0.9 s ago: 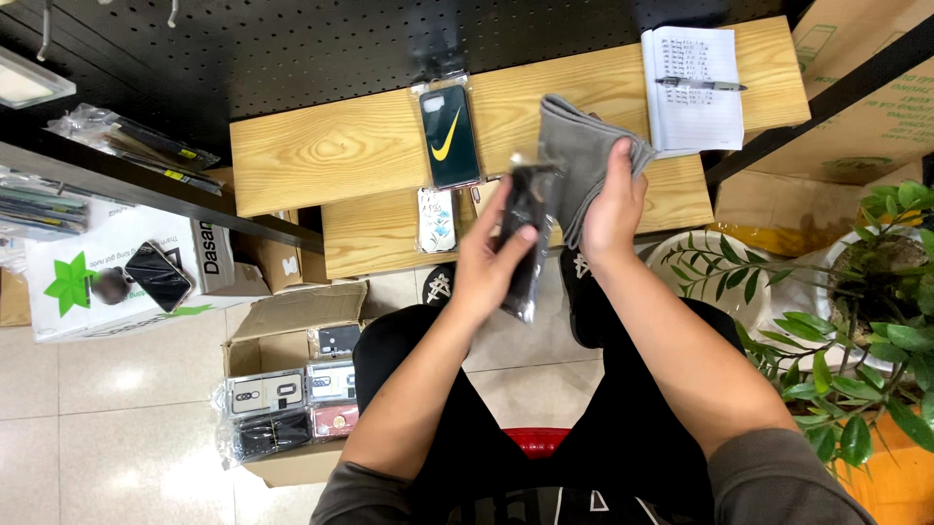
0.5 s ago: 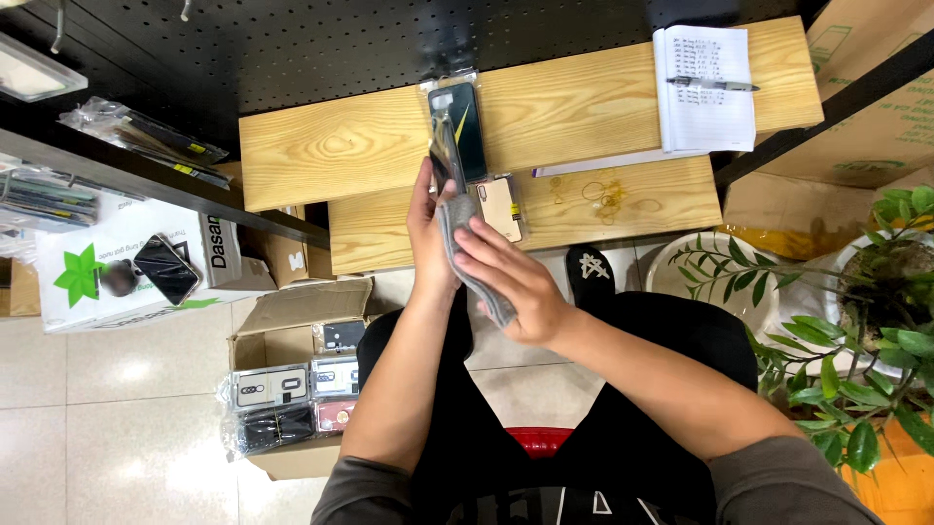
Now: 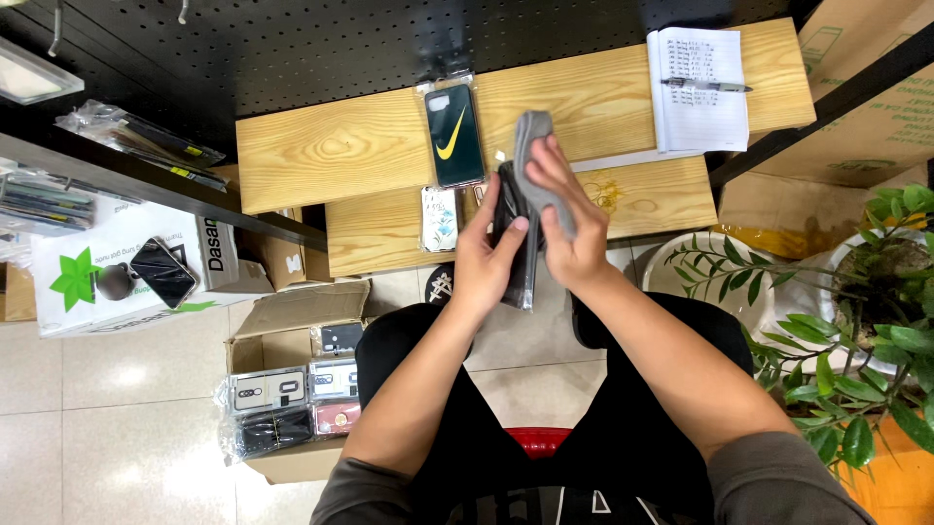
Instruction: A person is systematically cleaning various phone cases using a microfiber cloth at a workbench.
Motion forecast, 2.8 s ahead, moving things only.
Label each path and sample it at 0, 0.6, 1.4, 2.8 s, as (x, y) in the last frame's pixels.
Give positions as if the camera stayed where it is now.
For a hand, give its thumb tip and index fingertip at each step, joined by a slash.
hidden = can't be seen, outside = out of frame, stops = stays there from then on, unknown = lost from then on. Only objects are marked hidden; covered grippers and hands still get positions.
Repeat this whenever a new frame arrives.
white striped phone case in plastic wrap: (515, 241) (505, 222) (507, 255) (495, 256)
gray microfiber cloth: (536, 175) (548, 195) (504, 191) (558, 192)
left hand: (518, 220)/(491, 176) (513, 228)/(513, 178) (514, 244)/(517, 209) (498, 242)/(488, 170)
right hand: (549, 208)/(527, 167) (571, 203)/(534, 162) (512, 244)/(495, 195) (583, 177)/(585, 185)

